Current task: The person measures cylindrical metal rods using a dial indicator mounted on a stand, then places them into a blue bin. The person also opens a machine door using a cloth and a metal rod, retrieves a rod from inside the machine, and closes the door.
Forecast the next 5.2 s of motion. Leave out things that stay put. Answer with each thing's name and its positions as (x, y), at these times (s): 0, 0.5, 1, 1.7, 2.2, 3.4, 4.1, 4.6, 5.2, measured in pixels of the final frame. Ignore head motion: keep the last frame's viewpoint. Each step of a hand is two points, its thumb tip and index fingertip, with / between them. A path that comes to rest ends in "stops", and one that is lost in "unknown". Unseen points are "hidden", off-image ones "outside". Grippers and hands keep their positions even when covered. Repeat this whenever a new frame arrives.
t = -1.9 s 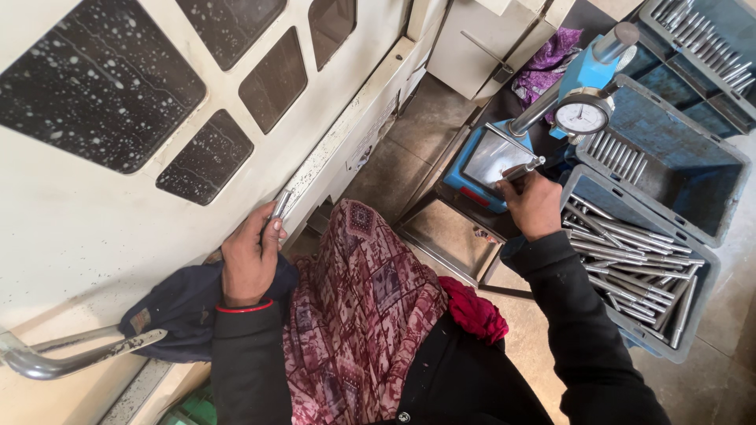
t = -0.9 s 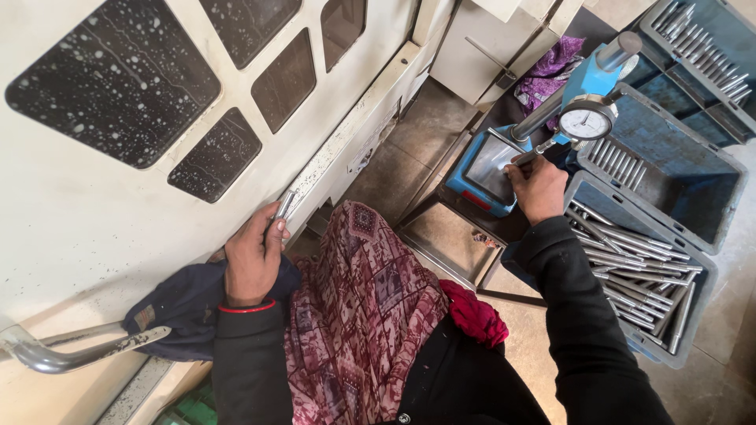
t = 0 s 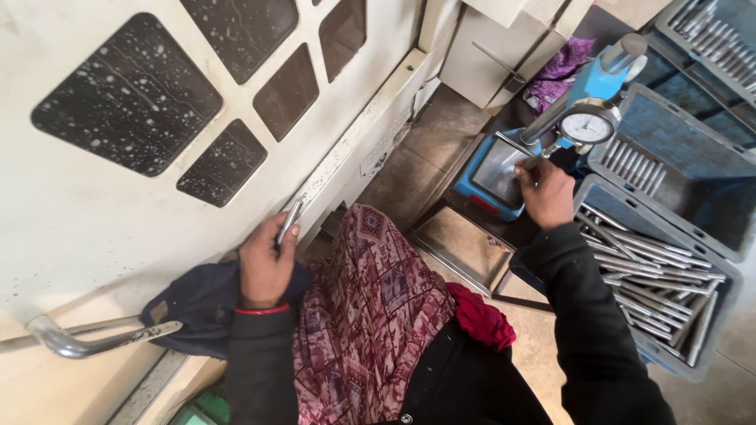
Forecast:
cylindrical steel rod: (539, 159) (373, 280) (273, 236) (269, 243) (266, 247) stops
cylindrical steel rod: (288, 223) (371, 258) (492, 199) (533, 180) (536, 169) (536, 164) (525, 181) (525, 182) (536, 168)
left hand: (292, 226)/(289, 215) (358, 254)/(379, 249) (283, 225)/(297, 219) unknown
right hand: (516, 171)/(520, 166) (388, 292)/(389, 281) (483, 206)/(480, 198) (507, 192)/(521, 187) (512, 183)/(524, 182) (516, 182)/(521, 178) (524, 181)/(538, 173) (508, 192)/(518, 183) (515, 179)/(528, 176)

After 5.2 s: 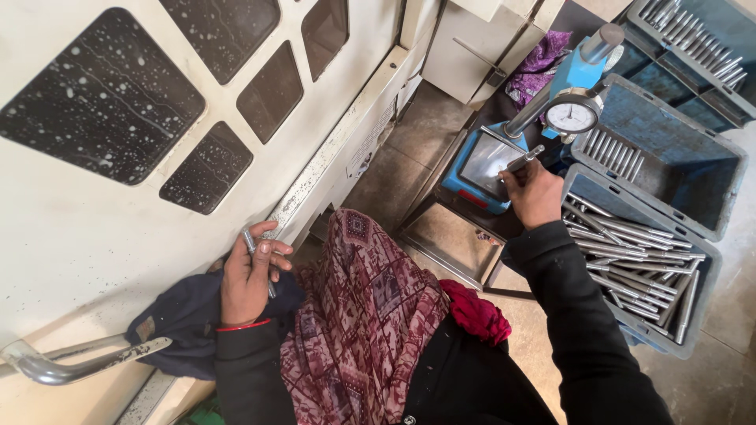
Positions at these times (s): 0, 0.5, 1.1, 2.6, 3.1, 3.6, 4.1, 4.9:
cylindrical steel rod: (259, 263) (259, 263) (259, 263) (337, 303) (352, 309) (349, 296) (348, 297) (517, 289)
cylindrical steel rod: (522, 161) (524, 151) (523, 151) (367, 315) (368, 321) (356, 279) (364, 286) (514, 302)
right hand: (502, 173)/(515, 170) (503, 164)/(515, 161) (503, 164)/(515, 159) (362, 292)/(346, 289) (380, 314)/(355, 307) (372, 300)/(371, 285) (380, 306)/(347, 307) (532, 268)/(517, 274)

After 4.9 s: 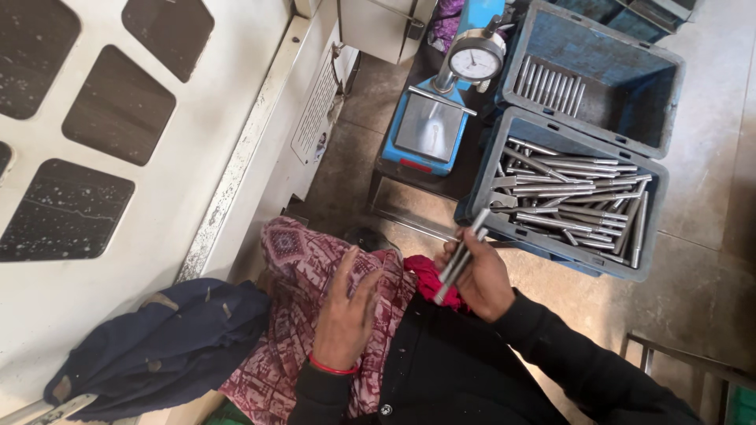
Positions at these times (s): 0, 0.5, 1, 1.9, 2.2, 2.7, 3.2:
cylindrical steel rod: (461, 254) (500, 182) (506, 188) (305, 336) (305, 338) (296, 339) (319, 319)
cylindrical steel rod: (459, 267) (507, 190) (515, 198) (311, 339) (314, 343) (305, 341) (328, 323)
cylindrical steel rod: hidden hidden hidden (282, 358) (291, 364) (282, 363) (279, 375)
left hand: (376, 295)/(378, 266) (348, 315)/(353, 284) (344, 302)/(346, 283) (256, 348)/(268, 339) (255, 350)/(277, 341) (255, 350)/(273, 342) (247, 356)/(266, 343)
right hand: (472, 230)/(458, 239) (493, 202)/(512, 186) (498, 203)/(513, 182) (287, 364)/(274, 352) (300, 377)/(296, 362) (283, 371)/(278, 358) (297, 343)/(317, 334)

